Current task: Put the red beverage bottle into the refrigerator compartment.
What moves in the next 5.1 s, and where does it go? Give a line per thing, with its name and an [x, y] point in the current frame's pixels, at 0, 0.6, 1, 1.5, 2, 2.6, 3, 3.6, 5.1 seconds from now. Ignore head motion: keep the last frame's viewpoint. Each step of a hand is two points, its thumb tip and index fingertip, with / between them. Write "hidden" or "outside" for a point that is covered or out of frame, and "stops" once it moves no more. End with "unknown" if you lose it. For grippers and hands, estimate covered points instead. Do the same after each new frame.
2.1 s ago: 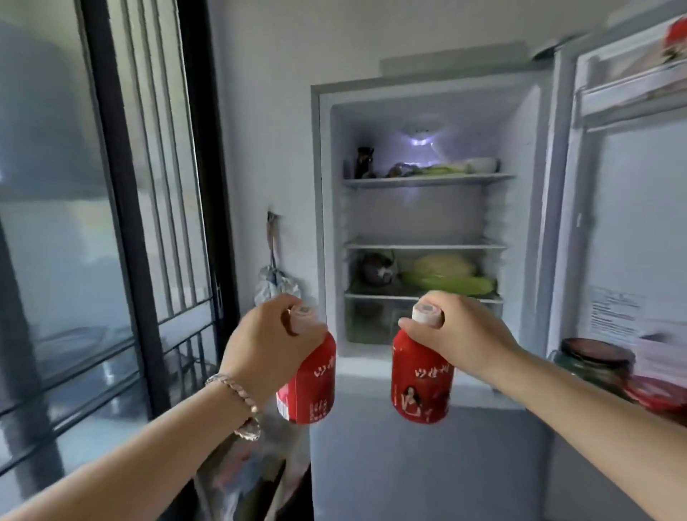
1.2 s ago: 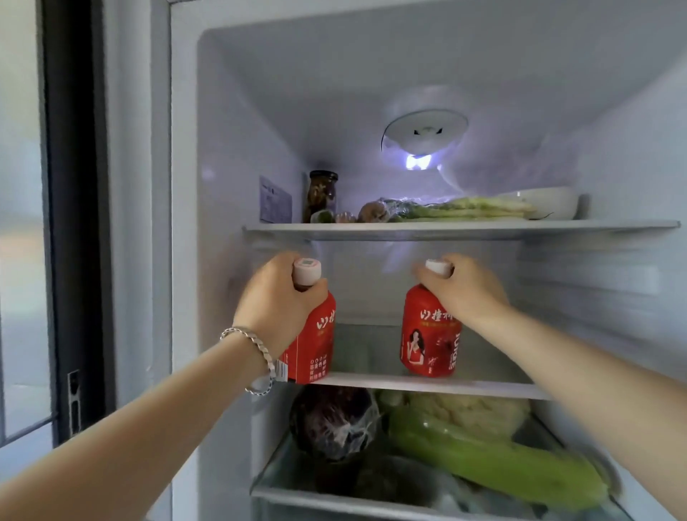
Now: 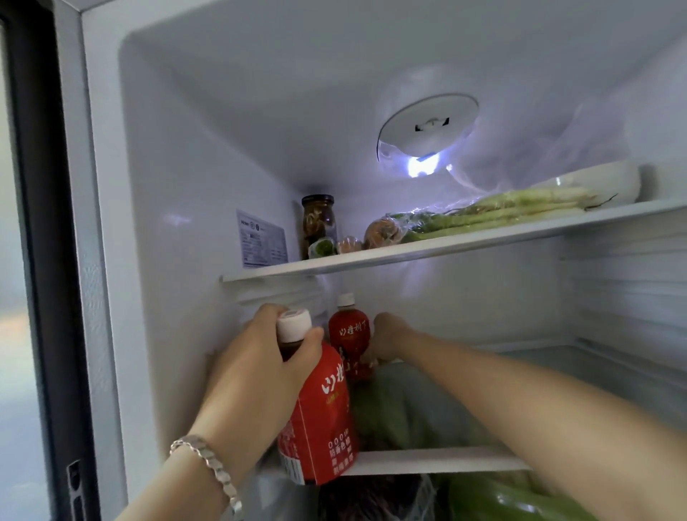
red juice bottle: [316, 406] [418, 365] [397, 338] [387, 335] [397, 342] stops
left hand: [322, 317]/[305, 316] [375, 382]/[376, 369] [375, 422]/[382, 419] [375, 422]/[377, 446] [357, 444]/[340, 394] unknown
right hand: [357, 358]/[371, 327] [384, 370]/[398, 325] [387, 352]/[404, 312] [385, 362]/[399, 339] [392, 447]/[388, 446] unknown

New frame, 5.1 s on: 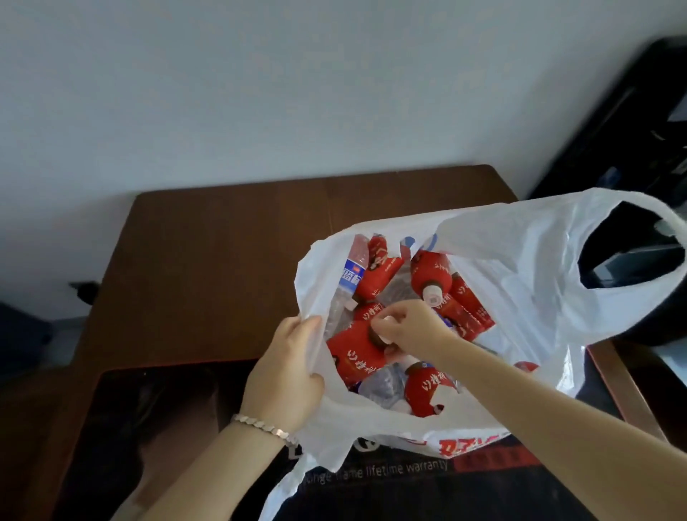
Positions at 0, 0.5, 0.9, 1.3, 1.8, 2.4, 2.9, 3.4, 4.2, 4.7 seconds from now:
red juice bottle: [357, 349] [533, 366] [531, 364] [525, 365] [505, 374] outside hidden hidden hidden hidden
red juice bottle: [427, 389] [427, 389] [431, 384] [452, 396] [471, 349] outside hidden hidden hidden hidden
white plastic shopping bag: [440, 328] [442, 345] [427, 342] [427, 342] [427, 342] [427, 342] hidden hidden hidden hidden
left hand: [308, 364]/[319, 316] [390, 327]/[381, 290] [435, 357]/[419, 365] [460, 363]/[440, 366] [468, 314]/[430, 326] outside/[682, 467] unknown
right hand: [368, 320]/[368, 325] [511, 330]/[514, 324] [518, 348]/[513, 347] [508, 364]/[503, 353] [483, 392]/[485, 350] outside unknown

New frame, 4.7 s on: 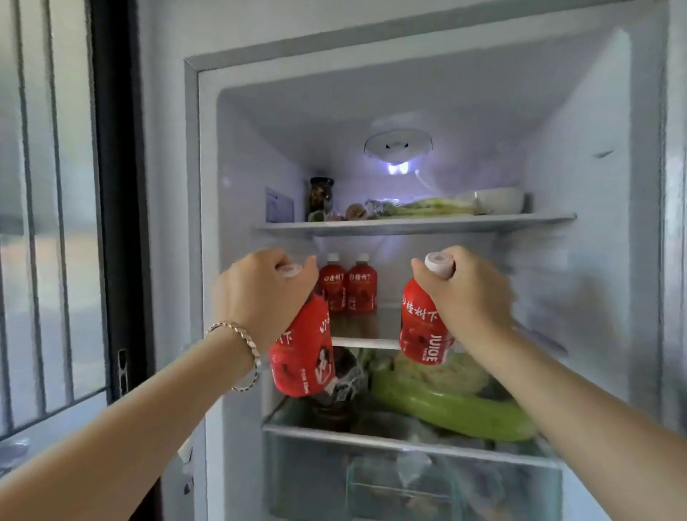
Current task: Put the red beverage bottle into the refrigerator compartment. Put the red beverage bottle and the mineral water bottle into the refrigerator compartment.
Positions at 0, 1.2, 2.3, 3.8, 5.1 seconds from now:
red juice bottle: [427, 317] [389, 284] [378, 279] hidden hidden
red juice bottle: [302, 342] [312, 303] [322, 288] hidden hidden
left hand: [308, 253]/[283, 287] [323, 237]/[310, 259] [322, 316]/[321, 320] unknown
right hand: [417, 255]/[433, 268] [388, 296]/[402, 284] [313, 309]/[327, 289] unknown

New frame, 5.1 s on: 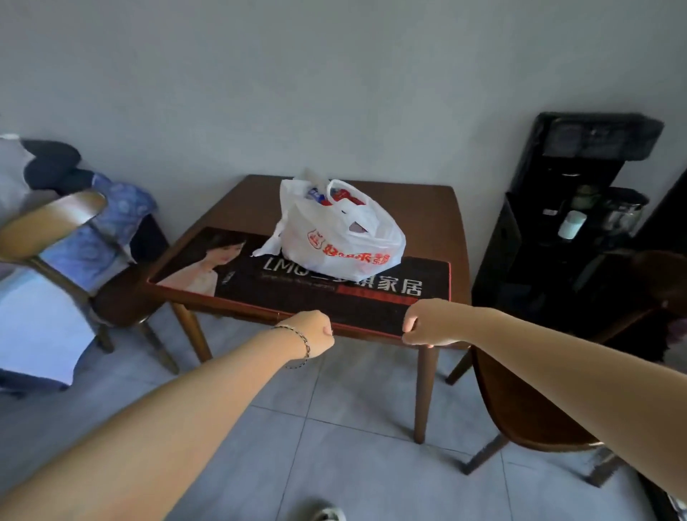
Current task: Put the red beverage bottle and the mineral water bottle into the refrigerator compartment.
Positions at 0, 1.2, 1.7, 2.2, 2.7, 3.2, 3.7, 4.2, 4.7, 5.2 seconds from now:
red juice bottle: hidden [356, 203] [356, 203] [356, 203] [356, 203] [355, 201] [359, 191] [331, 161] [339, 157] [396, 375]
clear water bottle with blue label: hidden [312, 184] [311, 189] [322, 198] [363, 180] [380, 192] [384, 195] [377, 184] [375, 185] outside
white plastic shopping bag: [338, 231] [341, 204] [325, 192] [328, 188] [328, 205] [340, 220] [340, 220] [340, 220] [340, 220] hidden
left hand: [323, 335]/[325, 348] [311, 197]/[305, 191] [295, 194]/[304, 175] [291, 191]/[299, 169] [298, 197]/[304, 179] [357, 204]/[353, 203] [359, 184]/[357, 183] [339, 148]/[336, 151] [351, 149]/[356, 143] [424, 397]/[438, 384]
right hand: [402, 336]/[403, 337] [372, 187]/[371, 182] [301, 190]/[316, 193] [312, 191]/[332, 204] [346, 192]/[373, 174] [368, 196]/[392, 182] [369, 198]/[392, 188] [363, 193]/[385, 175] [371, 193]/[395, 174] outside

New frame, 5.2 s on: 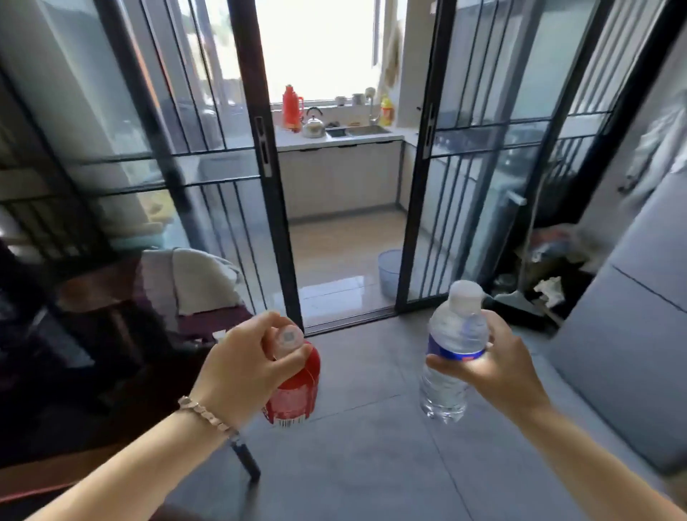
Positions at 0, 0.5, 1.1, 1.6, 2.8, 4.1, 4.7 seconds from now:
red juice bottle: [292, 381] [616, 222] outside outside outside outside outside
clear water bottle with blue label: [453, 352] outside outside outside outside outside outside
left hand: [309, 346]/[300, 335] [619, 206]/[615, 198] outside outside outside outside outside
right hand: [424, 369]/[449, 323] outside outside outside outside outside outside

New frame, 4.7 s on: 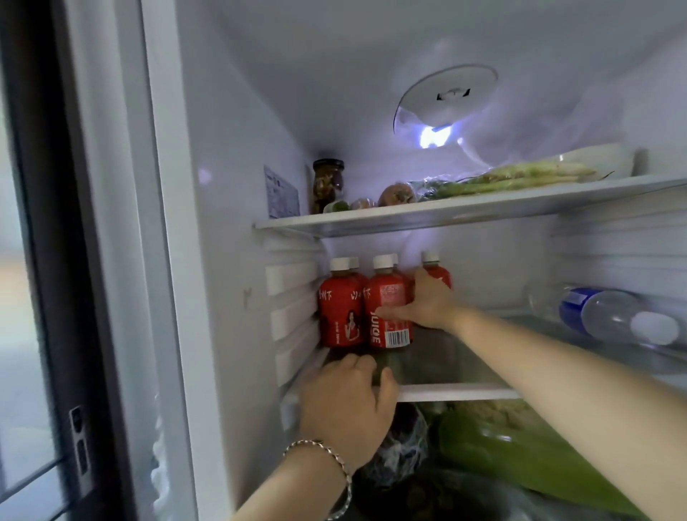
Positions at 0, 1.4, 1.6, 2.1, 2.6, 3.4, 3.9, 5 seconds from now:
red juice bottle: [388, 306] [484, 347] hidden hidden hidden hidden hidden hidden
left hand: [389, 373]/[378, 372] outside unknown
right hand: [373, 312]/[392, 279] outside unknown

